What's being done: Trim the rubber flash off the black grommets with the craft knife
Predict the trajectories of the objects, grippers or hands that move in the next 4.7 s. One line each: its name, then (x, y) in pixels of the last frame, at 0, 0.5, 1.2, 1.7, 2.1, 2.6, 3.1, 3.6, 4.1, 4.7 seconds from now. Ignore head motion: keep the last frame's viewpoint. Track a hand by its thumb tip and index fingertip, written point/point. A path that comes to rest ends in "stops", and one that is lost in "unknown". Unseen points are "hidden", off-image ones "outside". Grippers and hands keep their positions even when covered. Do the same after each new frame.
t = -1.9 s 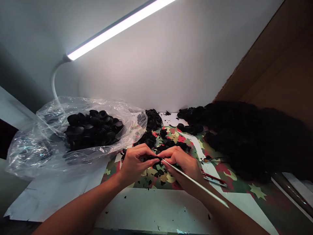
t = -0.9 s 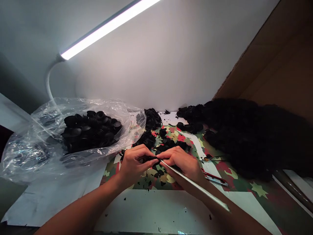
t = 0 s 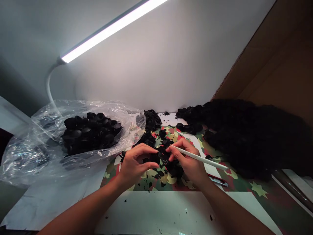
craft knife with white wrapped handle: (198, 158) (195, 158) (174, 177) (173, 182) (182, 171) (203, 156) (183, 173) (212, 169) (197, 174) (193, 173)
black rubber grommet: (154, 158) (154, 157) (159, 160) (159, 162) (149, 157) (78, 127) (117, 132) (141, 144) (154, 152) (153, 154)
left hand: (160, 166)/(157, 152) (158, 165)/(153, 145) (160, 164)/(159, 156) (159, 165)/(158, 162) (150, 160)/(157, 153) (80, 114)/(88, 116) (106, 123)/(124, 121) (135, 141)/(146, 134) (155, 155)/(155, 142) (159, 157)/(154, 148)
right hand: (171, 146)/(171, 151) (169, 147)/(172, 153) (165, 160)/(160, 155) (165, 161)/(163, 164) (172, 148)/(170, 151) (184, 140)/(191, 151) (174, 175)/(177, 166) (189, 144)/(169, 142) (167, 160)/(170, 164) (163, 161)/(166, 166)

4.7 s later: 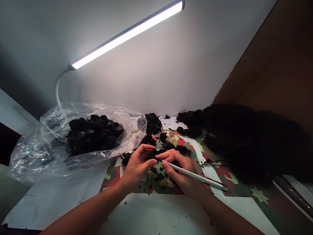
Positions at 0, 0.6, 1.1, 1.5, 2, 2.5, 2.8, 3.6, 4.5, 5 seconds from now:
craft knife with white wrapped handle: (193, 175) (191, 172) (190, 177) (195, 169) (202, 167) (180, 178) (205, 171) (215, 210) (183, 204) (180, 203)
black rubber grommet: (154, 156) (153, 156) (154, 157) (155, 157) (153, 152) (158, 156) (156, 155) (156, 162) stops
left hand: (159, 159)/(155, 150) (159, 160)/(154, 150) (159, 160)/(155, 151) (158, 161)/(156, 152) (154, 156)/(155, 146) (156, 159)/(158, 148) (155, 158)/(156, 147) (156, 169)/(158, 153) (156, 169)/(158, 155) (156, 169)/(156, 155)
right hand: (163, 162)/(166, 168) (163, 162)/(167, 168) (163, 162)/(165, 169) (172, 151)/(174, 157) (176, 148)/(173, 150) (165, 157)/(160, 154) (188, 150)/(190, 158) (185, 169)/(178, 158) (168, 176)/(158, 166) (166, 174)/(157, 165)

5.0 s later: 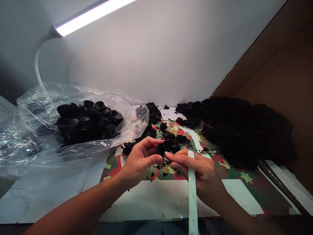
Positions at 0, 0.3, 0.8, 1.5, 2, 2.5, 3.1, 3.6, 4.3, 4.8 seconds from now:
craft knife with white wrapped handle: (192, 190) (190, 190) (187, 190) (184, 190) (184, 190) (183, 188) (192, 190) (190, 191) (184, 192) (187, 192)
left hand: (164, 158)/(162, 144) (164, 157)/(162, 143) (164, 158)/(161, 144) (164, 158)/(161, 143) (166, 157)/(161, 144) (167, 160)/(163, 145) (163, 158)/(161, 146) (163, 158)/(159, 146) stops

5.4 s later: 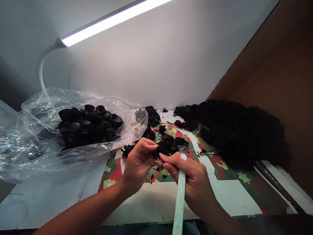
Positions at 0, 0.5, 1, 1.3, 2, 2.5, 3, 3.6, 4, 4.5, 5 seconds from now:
craft knife with white wrapped handle: (180, 193) (187, 190) (177, 191) (193, 185) (183, 190) (197, 192) (177, 185) (182, 187) (178, 179) (197, 182) (194, 185)
black rubber grommet: (157, 152) (160, 153) (162, 153) (155, 146) (162, 154) (163, 155) (162, 153) (161, 152) (161, 152) (154, 146) (156, 149)
left hand: (162, 160)/(156, 151) (162, 160)/(156, 149) (163, 159)/(158, 149) (157, 152)/(151, 142) (161, 160)/(158, 149) (162, 160)/(160, 152) (162, 162)/(161, 151) (161, 159)/(162, 149) (161, 158)/(163, 149) (160, 155)/(160, 135) (161, 159)/(163, 139)
right hand: (166, 164)/(159, 156) (170, 155)/(162, 150) (163, 169)/(158, 156) (177, 158)/(174, 160) (168, 166)/(165, 169) (173, 157)/(169, 161) (172, 164)/(167, 161) (172, 163)/(164, 160) (171, 160)/(169, 157) (176, 151)/(170, 140) (172, 161)/(164, 152)

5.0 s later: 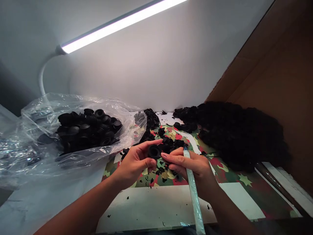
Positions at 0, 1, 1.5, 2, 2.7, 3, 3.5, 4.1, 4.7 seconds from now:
craft knife with white wrapped handle: (193, 189) (190, 190) (185, 191) (182, 192) (179, 193) (177, 193) (177, 192) (190, 194) (186, 191)
left hand: (159, 162)/(161, 142) (158, 159)/(161, 146) (156, 157)/(159, 144) (156, 157)/(159, 144) (156, 156)/(158, 144) (156, 156)/(158, 144) (156, 157)/(159, 145) (156, 158)/(159, 148) (154, 155)/(158, 143)
right hand: (171, 165)/(162, 156) (169, 166)/(159, 159) (167, 164)/(157, 157) (167, 165)/(157, 157) (165, 163)/(156, 155) (164, 163)/(156, 155) (164, 163)/(156, 156) (168, 161)/(160, 154) (170, 164)/(160, 156)

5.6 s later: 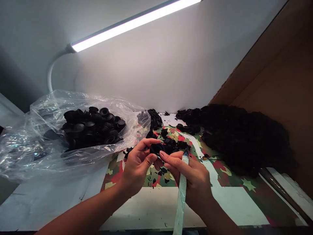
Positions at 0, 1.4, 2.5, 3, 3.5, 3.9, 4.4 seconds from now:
craft knife with white wrapped handle: (182, 193) (180, 193) (182, 193) (180, 192) (203, 192) (191, 192) (187, 192)
left hand: (158, 153)/(158, 144) (159, 154)/(162, 144) (159, 155)/(161, 146) (160, 156)/(162, 148) (158, 154)/(157, 143) (162, 159)/(159, 145) (159, 158)/(157, 146)
right hand: (168, 163)/(159, 155) (167, 161)/(160, 154) (168, 163)/(160, 155) (167, 163)/(159, 156) (182, 153)/(174, 146) (173, 163)/(166, 153) (172, 165)/(162, 157)

